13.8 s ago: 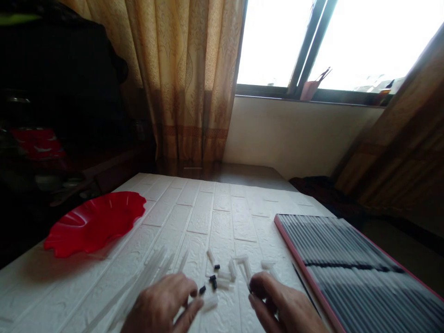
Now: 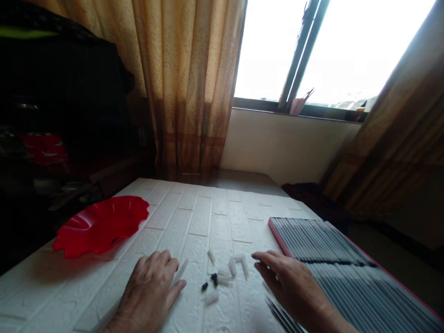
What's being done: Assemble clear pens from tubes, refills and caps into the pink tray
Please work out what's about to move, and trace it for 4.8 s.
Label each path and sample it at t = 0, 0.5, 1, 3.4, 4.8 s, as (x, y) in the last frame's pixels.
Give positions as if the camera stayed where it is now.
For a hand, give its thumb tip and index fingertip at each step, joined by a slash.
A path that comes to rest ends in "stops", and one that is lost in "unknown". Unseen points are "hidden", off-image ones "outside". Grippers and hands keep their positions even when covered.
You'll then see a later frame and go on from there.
clear pen tube: (180, 272) (197, 274) (201, 303) (191, 277) (207, 295)
small black pen cap: (216, 281) (216, 281) (216, 281) (216, 281) (230, 279)
black pen refill: (291, 303) (287, 288) (282, 286) (185, 282) (200, 301)
left hand: (175, 278)/(178, 272) (192, 277)/(194, 281) (204, 287)/(208, 301) (198, 278)/(199, 269) (208, 299)/(220, 290)
right hand: (260, 262)/(251, 261) (287, 285)/(283, 293) (301, 301)/(293, 305) (224, 276)/(220, 276) (232, 285)/(228, 288)

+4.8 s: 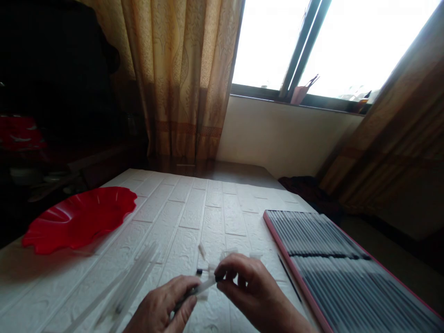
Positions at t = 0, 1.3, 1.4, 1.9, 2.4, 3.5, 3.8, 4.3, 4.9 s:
clear pen tube: (193, 293) (198, 295) (198, 294) (199, 297) (199, 296) (194, 291) (184, 279) (189, 282) (194, 291)
small black pen cap: (219, 276) hidden hidden hidden hidden (202, 331) (202, 331) (211, 305) (220, 280)
black pen refill: (187, 297) hidden hidden hidden hidden (191, 293) (183, 280) (188, 283) (193, 292)
left hand: (194, 298)/(207, 288) (197, 305)/(210, 294) (197, 300)/(209, 290) (198, 304)/(209, 303) (197, 304)/(211, 295) (195, 299)/(207, 293) (189, 281)/(195, 275) (190, 287)/(199, 281) (194, 296)/(205, 291)
right hand: (221, 282)/(216, 286) (217, 275)/(227, 306) (217, 277)/(225, 307) (219, 293)/(223, 303) (217, 286)/(218, 302) (215, 276)/(218, 300) (238, 256)/(239, 273) (209, 324)/(201, 318) (221, 288)/(216, 289)

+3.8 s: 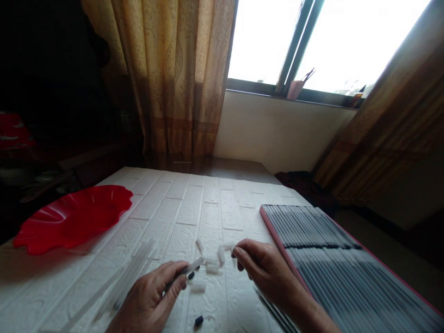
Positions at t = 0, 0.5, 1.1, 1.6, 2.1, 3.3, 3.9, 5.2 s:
clear pen tube: (182, 274) (187, 277) (192, 285) (193, 286) (192, 283) (193, 284) (196, 287) (187, 270)
small black pen cap: (198, 321) (208, 297) (217, 273) (217, 274) hidden (214, 274) hidden hidden
black pen refill: (180, 275) (185, 278) (190, 286) (191, 286) (191, 284) (192, 285) hidden (183, 268)
left hand: (187, 276)/(193, 269) (188, 281)/(197, 275) (192, 290)/(203, 284) (191, 293)/(204, 286) (190, 288)/(202, 282) (188, 292)/(202, 285) (193, 294)/(207, 285) (183, 268)/(188, 266)
right hand: (234, 250)/(235, 266) (207, 315)/(199, 310) (219, 281)/(214, 282) (219, 278)/(209, 279) (217, 272)/(222, 281) (214, 279)/(208, 281) (212, 276)/(219, 299) (209, 280)/(217, 306)

